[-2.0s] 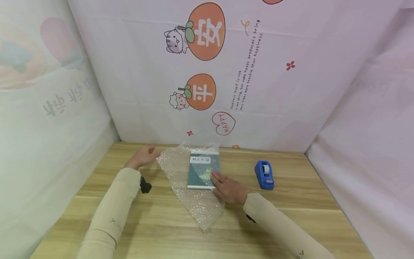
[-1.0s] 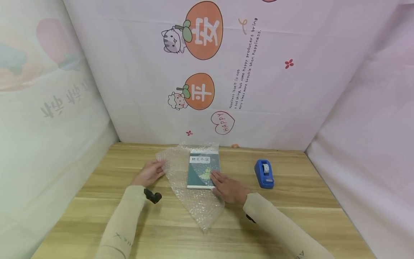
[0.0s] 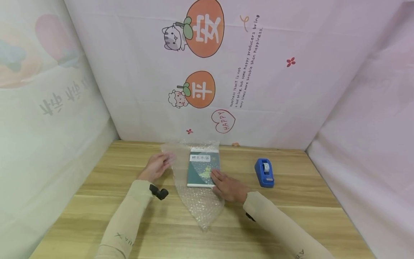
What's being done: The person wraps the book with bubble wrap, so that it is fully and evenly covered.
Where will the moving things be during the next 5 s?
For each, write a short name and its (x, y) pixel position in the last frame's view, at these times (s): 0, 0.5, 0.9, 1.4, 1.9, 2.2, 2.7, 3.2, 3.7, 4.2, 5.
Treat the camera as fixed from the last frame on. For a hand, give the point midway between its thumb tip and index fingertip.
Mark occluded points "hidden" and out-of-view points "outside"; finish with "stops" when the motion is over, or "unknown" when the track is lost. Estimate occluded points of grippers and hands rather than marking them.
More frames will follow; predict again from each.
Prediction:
clear bubble wrap sheet: (196, 181) (202, 181) stops
left hand: (174, 154) (185, 149) (196, 151) (203, 155) (205, 159) (205, 157) (209, 162) (209, 169) (209, 168) (209, 168) (203, 173)

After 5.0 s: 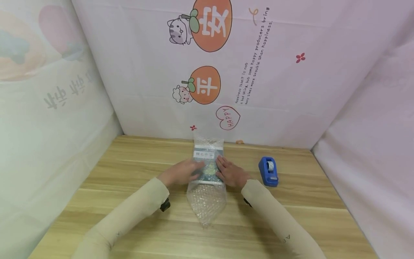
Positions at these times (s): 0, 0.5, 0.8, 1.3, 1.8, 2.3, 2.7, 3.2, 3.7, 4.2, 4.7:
clear bubble wrap sheet: (208, 179) (208, 180) (208, 179) (208, 180) (208, 180) (208, 179) (209, 173) (209, 166) (209, 164) stops
left hand: (207, 171) (206, 185) (207, 200) (210, 211) (210, 214) (207, 211) (207, 199) (206, 180) (208, 162) stops

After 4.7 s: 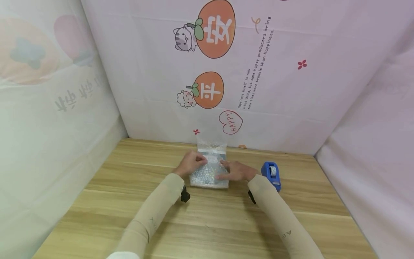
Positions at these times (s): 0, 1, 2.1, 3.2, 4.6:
left hand: (211, 162) (211, 162) (215, 186) stops
right hand: (222, 169) (222, 172) (222, 172) (222, 171) (231, 145)

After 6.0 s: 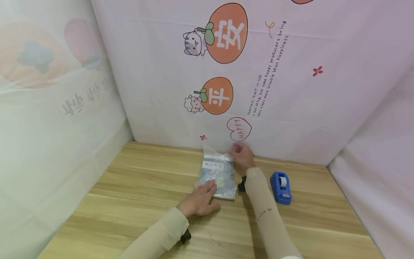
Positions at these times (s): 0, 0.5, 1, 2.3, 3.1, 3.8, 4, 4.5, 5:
left hand: (222, 195) (222, 194) (222, 194) (223, 193) (223, 192) (214, 177) (212, 170) (217, 172) (216, 174)
right hand: (235, 148) (226, 145) (221, 149) (224, 168) (225, 172) (219, 178) stops

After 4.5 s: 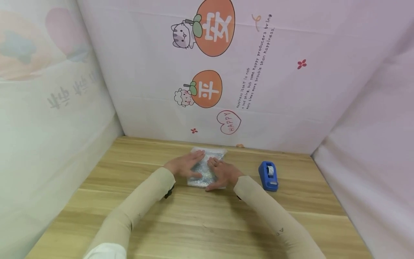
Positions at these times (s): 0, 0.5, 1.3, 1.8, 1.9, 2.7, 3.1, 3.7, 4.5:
right hand: (211, 174) (211, 174) (215, 174) (216, 173) (218, 171) (260, 162) (276, 166) (281, 178) (278, 183)

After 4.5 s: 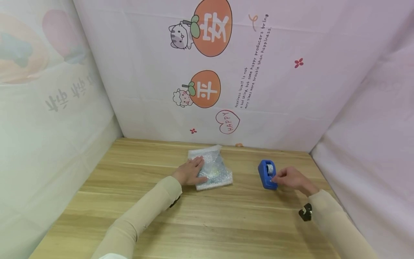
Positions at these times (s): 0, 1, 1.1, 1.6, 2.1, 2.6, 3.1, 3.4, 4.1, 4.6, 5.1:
strip of clear tape: (272, 177) (273, 177) (273, 177) (274, 178) (275, 183) (274, 184) (273, 186) (274, 186) (274, 187) (275, 187) (272, 191)
right hand: (277, 181) (279, 182) (279, 182) (280, 182) (283, 187) (280, 192) (279, 190) (279, 190) (281, 191) (282, 192) (279, 194)

